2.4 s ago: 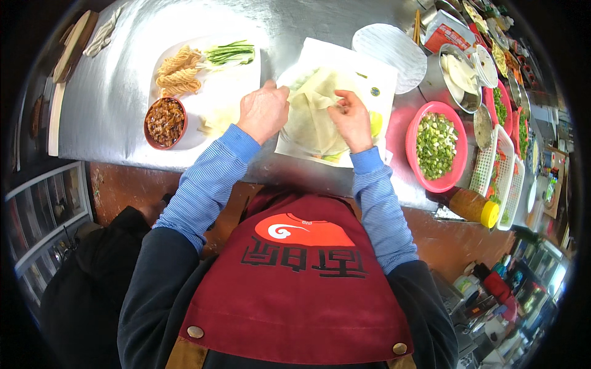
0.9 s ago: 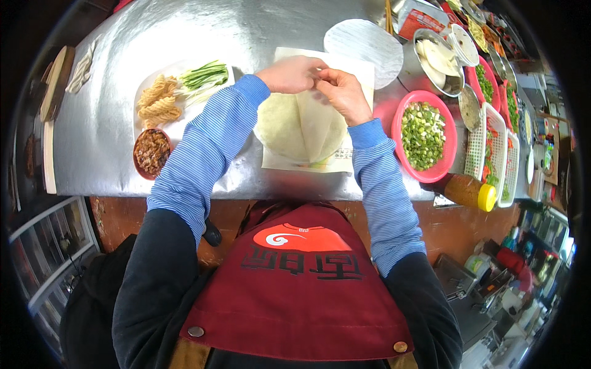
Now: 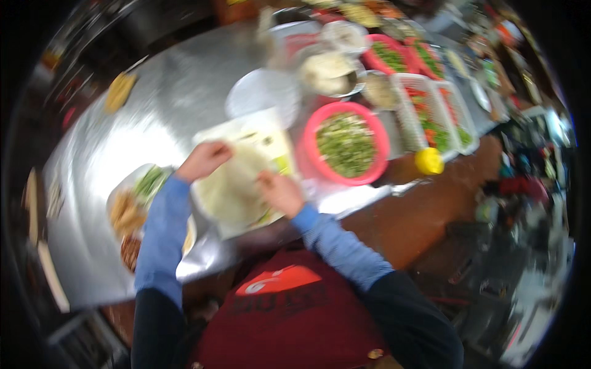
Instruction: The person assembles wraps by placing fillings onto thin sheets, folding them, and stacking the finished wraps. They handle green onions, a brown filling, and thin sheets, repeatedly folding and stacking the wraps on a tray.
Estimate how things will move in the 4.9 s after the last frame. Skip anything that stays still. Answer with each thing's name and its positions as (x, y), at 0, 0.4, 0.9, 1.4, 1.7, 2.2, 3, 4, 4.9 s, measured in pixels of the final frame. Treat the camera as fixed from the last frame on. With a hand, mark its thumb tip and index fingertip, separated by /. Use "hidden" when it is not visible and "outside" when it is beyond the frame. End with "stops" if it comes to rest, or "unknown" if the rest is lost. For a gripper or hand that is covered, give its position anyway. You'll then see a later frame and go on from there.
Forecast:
thin translucent pancake sheet: (246, 175) (247, 184) (254, 189) (257, 184) (251, 185) (249, 182) (255, 181) stops
left hand: (228, 156)/(228, 156) (232, 160)/(237, 153) (227, 177)/(230, 171) (227, 176)/(232, 172) (221, 174)/(229, 169) (225, 149)/(226, 147) (237, 142)/(235, 139) (214, 161)/(218, 151) (224, 151)/(223, 149)
right hand: (258, 184)/(258, 181) (261, 185)/(260, 181) (271, 176)/(266, 180) (272, 177)/(268, 181) (271, 177)/(266, 179) (265, 181)/(262, 180) (280, 179)/(281, 174) (228, 149)/(224, 147) (237, 151)/(225, 146)

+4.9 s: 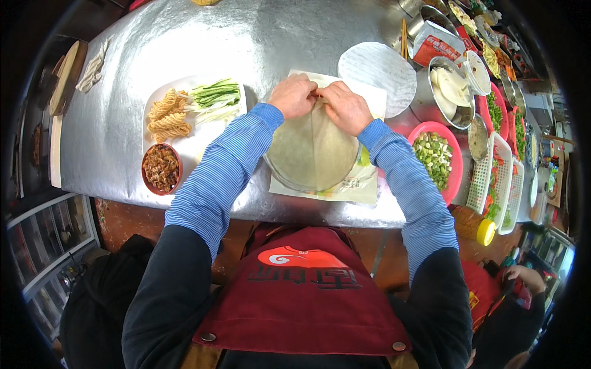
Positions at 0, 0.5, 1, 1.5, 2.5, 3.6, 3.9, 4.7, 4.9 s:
thin translucent pancake sheet: (332, 148) (333, 145) (333, 147) (326, 151) (330, 153) (328, 163) (323, 168) (371, 212) (357, 210)
left hand: (312, 97)/(311, 94) (311, 97)/(310, 96) (310, 98)/(311, 97) (309, 97)/(310, 97) (330, 109)/(330, 103) (320, 182)/(316, 183) (303, 163)/(307, 151) (296, 161)/(305, 145) (327, 180)/(333, 148)
right hand: (328, 105)/(320, 95) (326, 101)/(323, 95) (332, 120)/(329, 113) (339, 142)/(337, 138) (331, 190)/(328, 181) (325, 138)/(321, 134) (330, 149)/(327, 147) (396, 214)/(393, 209) (387, 208)/(389, 202)

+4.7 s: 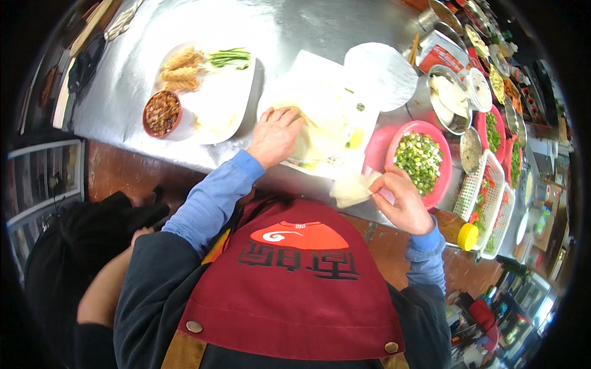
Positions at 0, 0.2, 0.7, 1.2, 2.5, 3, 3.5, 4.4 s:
thin translucent pancake sheet: (353, 189) (339, 182) (298, 163) (225, 120) (217, 114) stops
thin translucent pancake sheet: hidden hidden (290, 112) (290, 112) (301, 124) (317, 128) (311, 135) (305, 139)
left hand: (289, 135)/(300, 121) (314, 152)/(325, 122) (281, 174)/(287, 159) (208, 124)/(214, 115) (276, 144)/(280, 141) (311, 120)/(315, 117) (315, 119)/(312, 118) (296, 119)/(296, 119)
right hand: (378, 196)/(375, 189) (369, 185)/(372, 181) (300, 148)/(302, 143) (240, 137)/(228, 131) (340, 113)/(346, 115) (342, 108)/(339, 113) (322, 114)/(321, 118) (305, 116)/(304, 119)

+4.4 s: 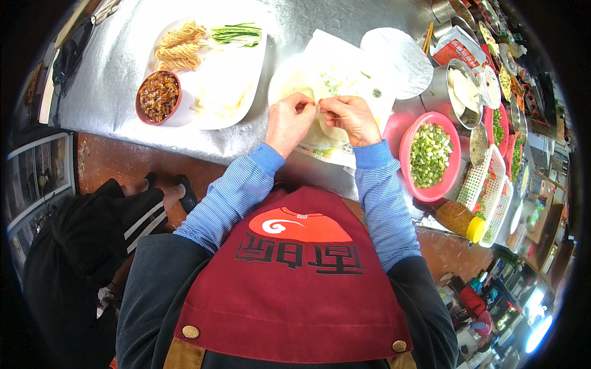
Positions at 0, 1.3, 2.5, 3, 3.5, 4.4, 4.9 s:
thin translucent pancake sheet: (322, 127) (325, 124) (333, 118) (360, 106) (336, 133) (332, 129) (338, 130)
left hand: (311, 104)/(309, 104) (325, 95)/(322, 98) (330, 83)/(333, 85) (337, 102)/(337, 107) (332, 115)/(329, 118) (329, 118)/(331, 115) (331, 118)/(335, 119)
right hand: (322, 102)/(319, 105) (330, 96)/(327, 99) (357, 78)/(351, 75) (392, 107)/(378, 97) (358, 116)/(353, 113) (354, 117)/(350, 114) (366, 123)/(364, 118)

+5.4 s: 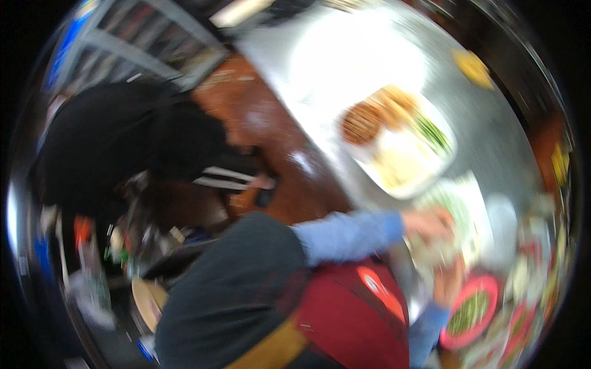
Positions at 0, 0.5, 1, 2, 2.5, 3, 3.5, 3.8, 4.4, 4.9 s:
thin translucent pancake sheet: (434, 251) (437, 250) (438, 260) (420, 191) (360, 150) (426, 210) (412, 207) (436, 219) (448, 233) (460, 221)
thin translucent pancake sheet: hidden hidden hidden (490, 272) (484, 262) (474, 253) stops
left hand: (448, 237)/(449, 231) (445, 244)/(444, 243) (446, 242)/(447, 244) (409, 147)/(420, 139) (366, 140)/(379, 127) (429, 214)/(450, 188) (429, 196)/(436, 172) (424, 195)/(433, 175) (436, 188)/(437, 177) (440, 193)/(446, 184)
right hand: (458, 258)/(453, 246) (454, 252)/(444, 242) (465, 264)/(457, 248) (503, 295)/(503, 279) (497, 262)/(492, 245) (462, 240)/(442, 227) (444, 244)/(437, 232) (480, 260)/(483, 253) (491, 252)/(493, 243) (490, 254)/(497, 244)

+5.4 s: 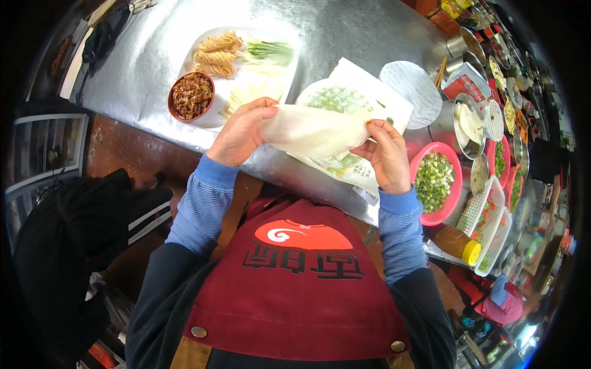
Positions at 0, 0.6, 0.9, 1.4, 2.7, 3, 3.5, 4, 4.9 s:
thin translucent pancake sheet: (314, 130) (289, 127) (265, 160) (233, 94) (266, 102) (266, 102) (266, 102) (266, 102) hidden
thin translucent pancake sheet: (369, 134) (369, 134) (369, 134) hidden (352, 135) (345, 134) (359, 123) (381, 105) (391, 98)
left hand: (274, 108)/(280, 108) (283, 107)/(295, 108) (277, 150)/(284, 147) (230, 88)/(242, 81) (338, 111)/(336, 115) (318, 116)/(315, 119) (316, 101)/(312, 98) (333, 74)/(327, 65) (346, 50)/(362, 56)
right hand: (371, 126)/(364, 124) (313, 140)/(320, 110) (309, 156)/(303, 147) (277, 104)/(270, 87) (379, 145)/(385, 145) (375, 145)/(383, 148) (407, 136)/(405, 137) (441, 115)/(442, 116) (469, 138)/(469, 127)

